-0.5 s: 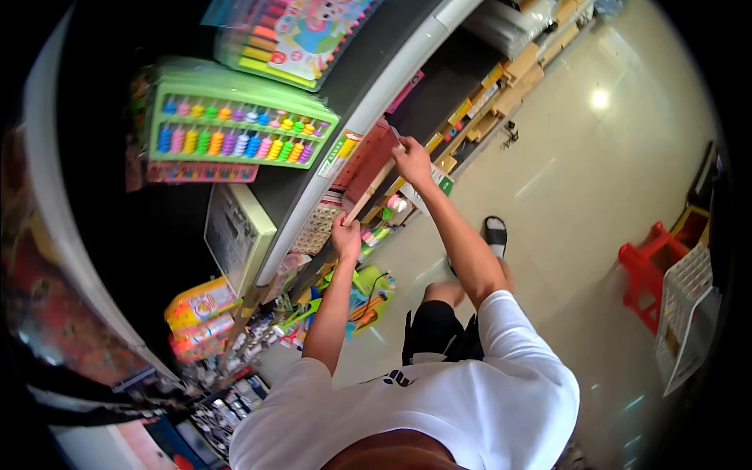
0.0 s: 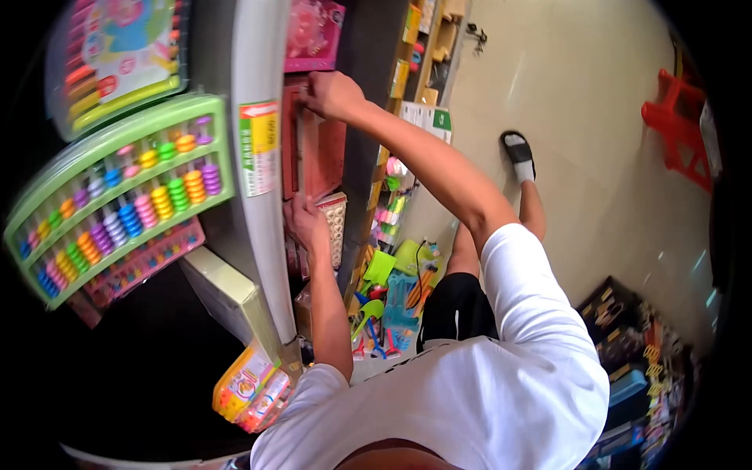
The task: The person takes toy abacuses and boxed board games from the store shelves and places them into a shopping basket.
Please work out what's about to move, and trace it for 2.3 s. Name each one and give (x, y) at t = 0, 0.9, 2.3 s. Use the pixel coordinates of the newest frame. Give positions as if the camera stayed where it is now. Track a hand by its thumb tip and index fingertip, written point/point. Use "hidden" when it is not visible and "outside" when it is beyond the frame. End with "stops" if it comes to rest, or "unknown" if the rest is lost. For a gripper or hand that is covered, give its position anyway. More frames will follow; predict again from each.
flat reddish-brown board game box: (298, 141) (272, 139) (385, 218)
left hand: (310, 200)/(302, 196) (303, 189)/(271, 185) (596, 257)/(590, 221)
right hand: (301, 96)/(316, 91) (272, 98)/(279, 85) (639, 252)/(638, 246)

